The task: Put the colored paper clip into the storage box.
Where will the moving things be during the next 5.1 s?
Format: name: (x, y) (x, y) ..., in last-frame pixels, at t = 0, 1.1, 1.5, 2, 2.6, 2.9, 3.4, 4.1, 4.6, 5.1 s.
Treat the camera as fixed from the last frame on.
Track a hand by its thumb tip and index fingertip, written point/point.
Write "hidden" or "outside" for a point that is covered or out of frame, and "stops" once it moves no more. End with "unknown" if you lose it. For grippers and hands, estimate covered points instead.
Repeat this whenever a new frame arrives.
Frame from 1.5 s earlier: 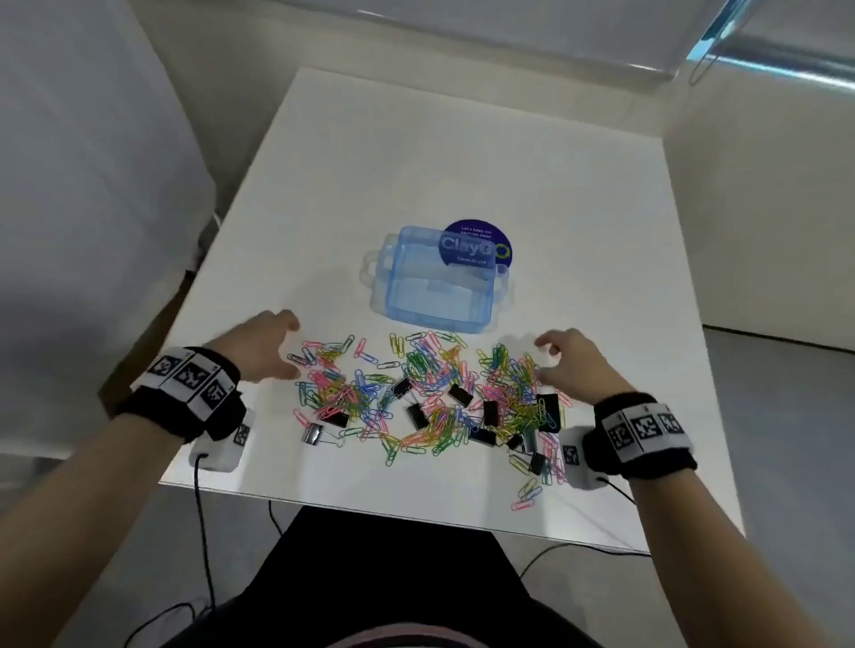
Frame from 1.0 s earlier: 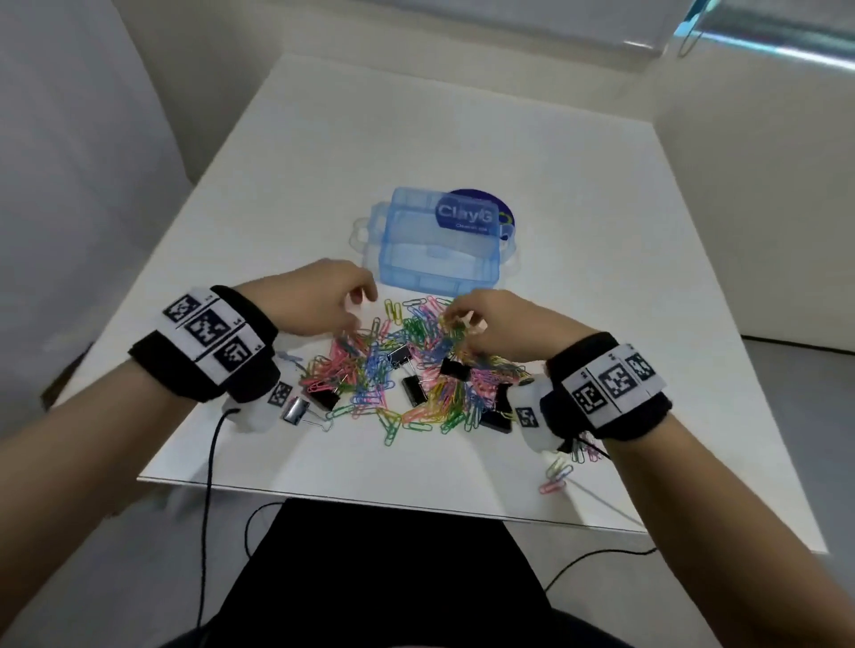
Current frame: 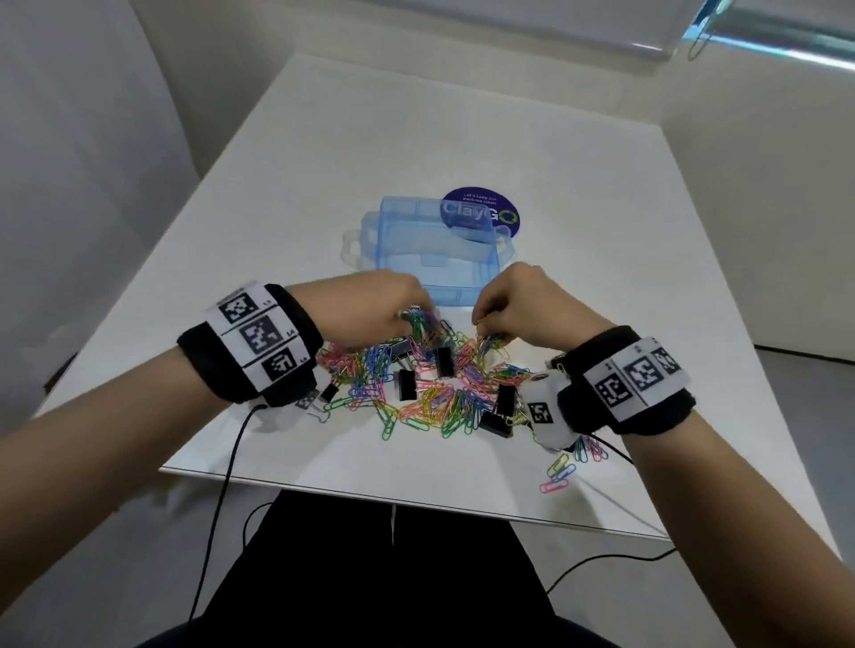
pile of colored paper clips: (421, 374) (465, 387) (433, 381) (433, 381) (452, 386) (457, 391) (450, 389) (422, 374) (424, 374) (430, 383)
large black binder clip: hidden (564, 376) (536, 375) (531, 363) (555, 327) (571, 319) (577, 312) stops
black binder clip: (445, 361) (443, 351) (419, 300) (329, 300) (329, 291) stops
left hand: (410, 326)/(431, 310) (441, 367)/(448, 342) (433, 317)/(431, 309) (334, 292)/(330, 283) (449, 349)/(463, 311) (482, 355)/(489, 313) (426, 353)/(432, 326) (375, 277)/(389, 286) (401, 280)/(407, 276) (416, 345)/(422, 325)
right hand: (483, 327)/(476, 326) (590, 385)/(569, 345) (545, 403)/(521, 367) (531, 378)/(535, 359) (561, 313)/(552, 300) (576, 304)/(570, 293) (594, 374)/(596, 353) (493, 376)/(478, 349) (499, 278)/(495, 271) (459, 296)/(458, 278)

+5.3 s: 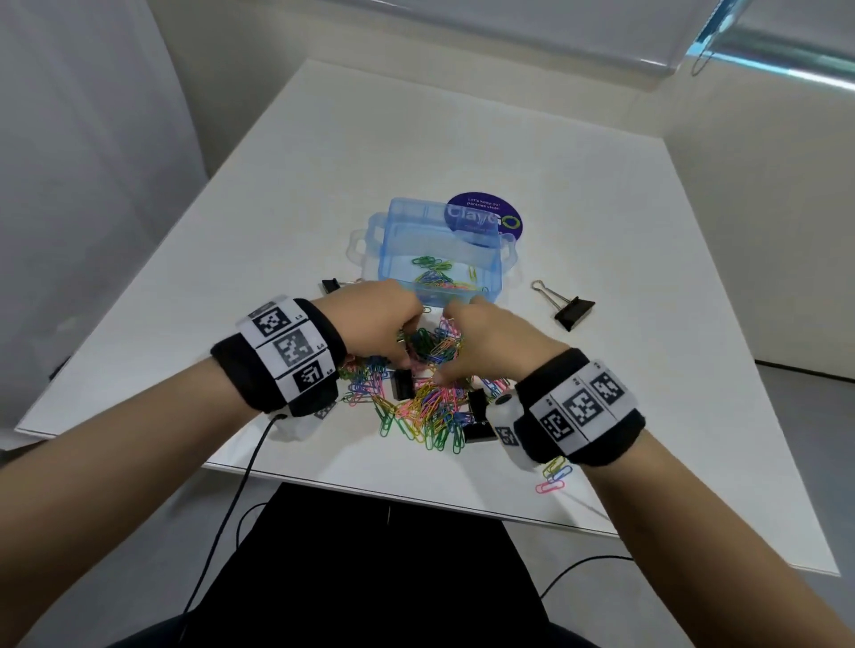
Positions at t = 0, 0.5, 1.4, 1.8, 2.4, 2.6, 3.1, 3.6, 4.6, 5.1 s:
pile of colored paper clips: (427, 379) (430, 383) (445, 394) (437, 397) (425, 378) (425, 378) (425, 378) (418, 378) (446, 390) (446, 390)
black binder clip: (478, 405) (478, 405) (478, 405) (478, 405) (478, 405) (478, 405) (478, 405) (478, 405) (480, 392) (485, 329)
black binder clip: (538, 419) (538, 419) (538, 419) (538, 419) (538, 419) (538, 419) (538, 419) (538, 419) (554, 345) (530, 311)
small black binder clip: (567, 445) (567, 445) (567, 445) (567, 445) (567, 445) (567, 445) (567, 445) (567, 445) (567, 445) (539, 444)
black binder clip: (325, 384) (325, 384) (325, 384) (325, 384) (325, 384) (325, 384) (325, 384) (342, 375) hidden hidden
left hand: (411, 365)/(404, 332) (422, 354)/(423, 324) (447, 384)/(448, 339) (432, 342)/(432, 339) (419, 234)/(420, 229) (418, 256)/(422, 245) (373, 299)/(364, 270) (327, 389)/(340, 319) (476, 398)/(484, 364) (487, 336)/(484, 328)
right hand: (440, 383)/(450, 328) (476, 344)/(476, 341) (477, 381)/(497, 340) (476, 356)/(466, 348) (501, 315)/(496, 314) (500, 261)/(495, 259) (521, 341)/(520, 290) (553, 418)/(543, 382) (549, 350)/(543, 328) (542, 458)/(530, 426)

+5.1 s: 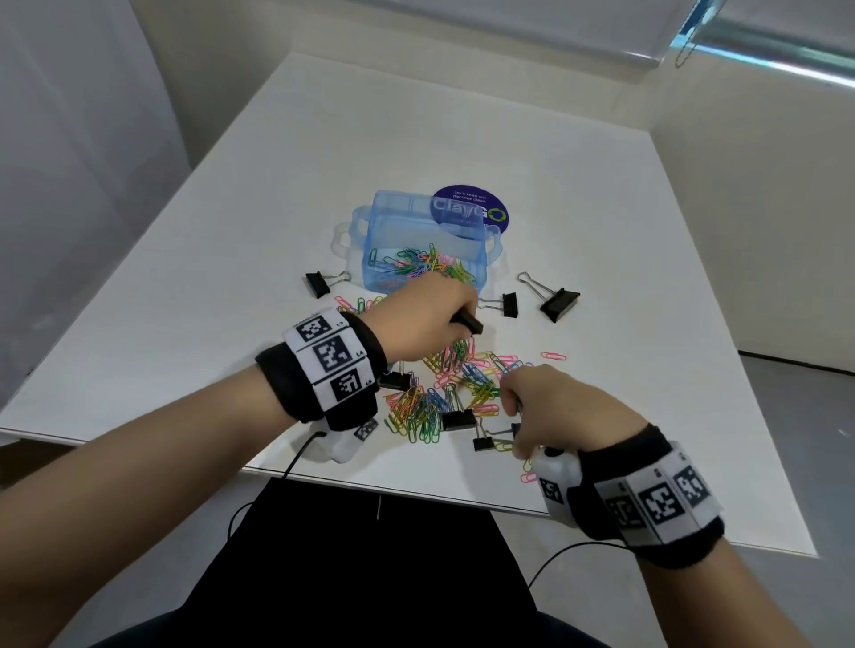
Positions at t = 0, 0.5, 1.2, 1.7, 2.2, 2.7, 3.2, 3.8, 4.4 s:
pile of colored paper clips: (434, 381) (434, 381) (431, 385) (405, 350) (413, 374) (405, 366) (403, 370) (407, 379) (409, 384)
black binder clip: (468, 321) (456, 319) (511, 308) stops
black binder clip: (458, 420) (458, 420) (458, 420) (458, 420) (458, 420) (458, 420) (458, 420) (458, 420) (453, 400)
small black binder clip: (517, 432) (505, 369) (496, 320) (491, 294) stops
left hand: (470, 328)/(467, 320) (444, 324)/(447, 317) (468, 371)/(473, 333) (468, 420)/(485, 413) (461, 403)/(465, 381) (389, 278)/(400, 278) (403, 285)/(406, 284) (414, 361)/(395, 339) (425, 385)/(410, 350)
right hand: (526, 448)/(514, 416) (508, 383)/(508, 376) (523, 301)/(534, 284) (521, 401)/(503, 358) (494, 419)/(496, 376) (480, 391)/(458, 352) (479, 339)/(478, 332) (453, 287)/(446, 280) (457, 393)/(467, 376)

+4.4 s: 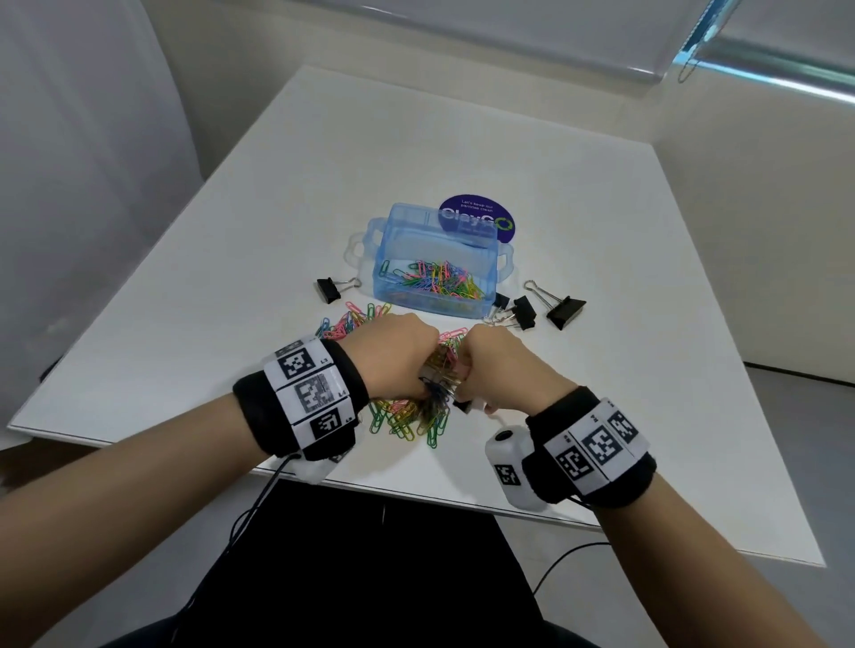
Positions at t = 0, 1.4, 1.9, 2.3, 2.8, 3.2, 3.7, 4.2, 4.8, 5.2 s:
pile of colored paper clips: (417, 387) (401, 368) (392, 369) (407, 379) (409, 383) (413, 386) (413, 386) (402, 388) (393, 387) (393, 375)
black binder clip: (389, 341) (389, 341) (389, 341) (389, 341) (400, 337) (408, 344) (404, 344) (394, 332) (397, 330) (333, 284)
black binder clip: (462, 402) (527, 335) stops
left hand: (433, 389)/(419, 354) (311, 281)/(312, 261) (314, 317)/(290, 304) (374, 359)/(367, 331) (398, 349)/(412, 332) (400, 342)/(428, 327) (396, 353)/(412, 338) (395, 340)/(395, 336) (395, 334)/(407, 330) (323, 284)/(323, 276)
right hand: (465, 397)/(475, 380) (561, 442)/(553, 415) (458, 359)/(430, 325) (434, 426)/(441, 340) (465, 364)/(453, 364) (478, 268)/(471, 263) (500, 365)/(494, 350) (458, 363)/(408, 345) (432, 399)/(425, 361) (444, 363)/(437, 356)

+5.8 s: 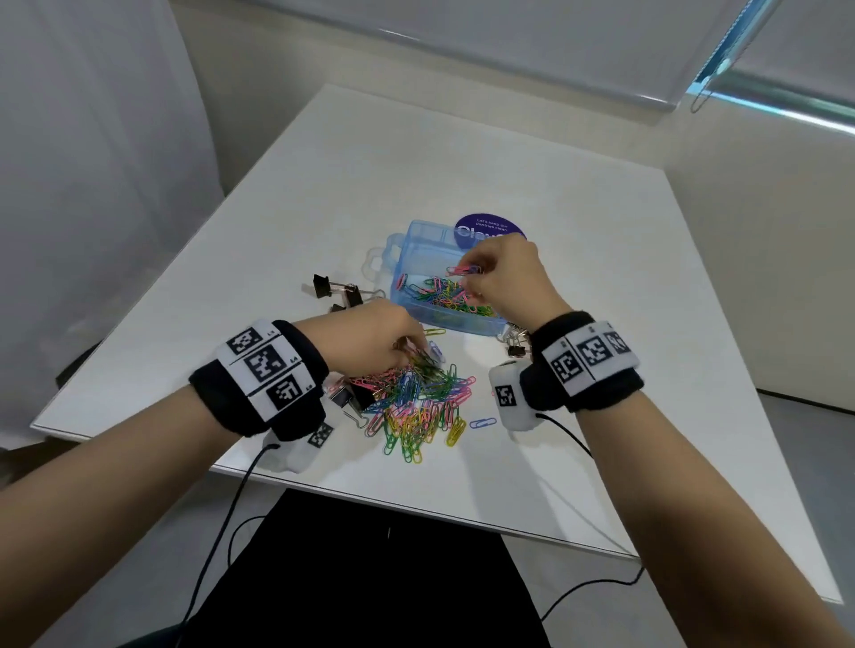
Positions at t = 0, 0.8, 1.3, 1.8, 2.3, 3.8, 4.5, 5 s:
pile of colored paper clips: (414, 398) (410, 398) (419, 406) (424, 407) (428, 410) (411, 407) (429, 414) (429, 414)
black binder clip: (361, 394) (361, 394) (361, 394) (385, 382) (405, 372) (370, 313) stops
left hand: (406, 356)/(427, 349) (400, 390)/(412, 339) (419, 362)/(417, 342) (381, 395)/(401, 364) (407, 379)/(427, 350) (403, 286)/(417, 267) (399, 311)/(401, 314) (356, 408)/(349, 365)
right hand: (466, 279)/(460, 272) (430, 415)/(433, 340) (460, 376)/(458, 369) (481, 284)/(479, 271) (500, 407)/(503, 393) (428, 418)/(409, 363) (470, 325)/(460, 313) (483, 282)/(466, 273)

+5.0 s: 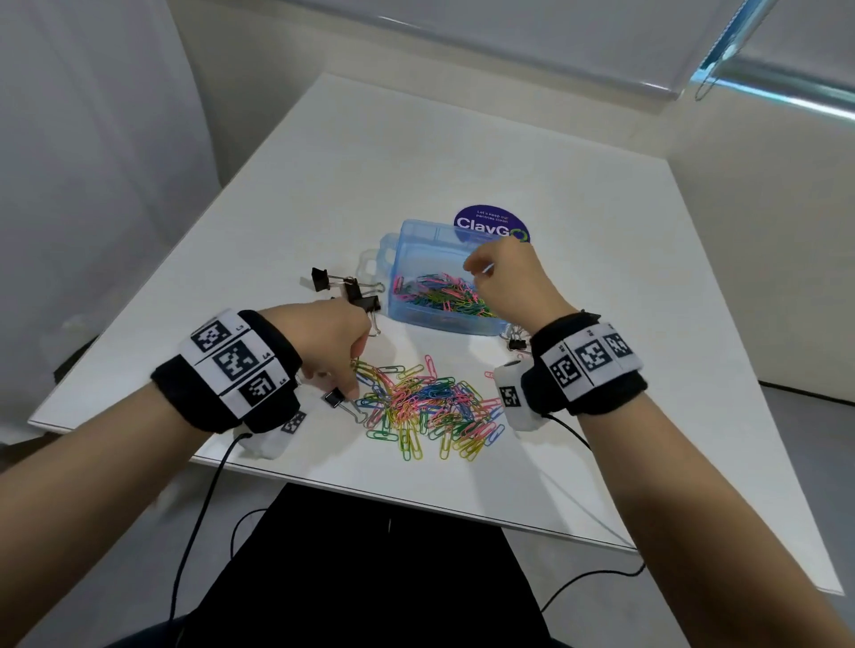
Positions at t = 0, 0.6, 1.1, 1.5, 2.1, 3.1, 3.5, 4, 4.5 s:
pile of colored paper clips: (427, 406) (427, 406) (418, 400) (429, 407) (433, 401) (445, 409) (437, 404) (441, 391) (442, 396)
black binder clip: (334, 397) (353, 379) (368, 365) (380, 354) (373, 323) (350, 322) stops
left hand: (356, 401)/(349, 358) (377, 358)/(395, 341) (378, 354)/(392, 336) (373, 345)/(389, 339) (365, 319)/(378, 316) (414, 431)/(431, 369) (409, 439)/(426, 365) (406, 362)/(413, 366) (416, 257)/(425, 254)
right hand: (484, 273)/(467, 264) (527, 369)/(508, 357) (426, 442)/(428, 353) (449, 374)/(442, 377) (474, 341)/(472, 338) (475, 450)/(481, 393) (448, 436)/(443, 369) (484, 366)/(472, 361) (493, 269)/(486, 253)

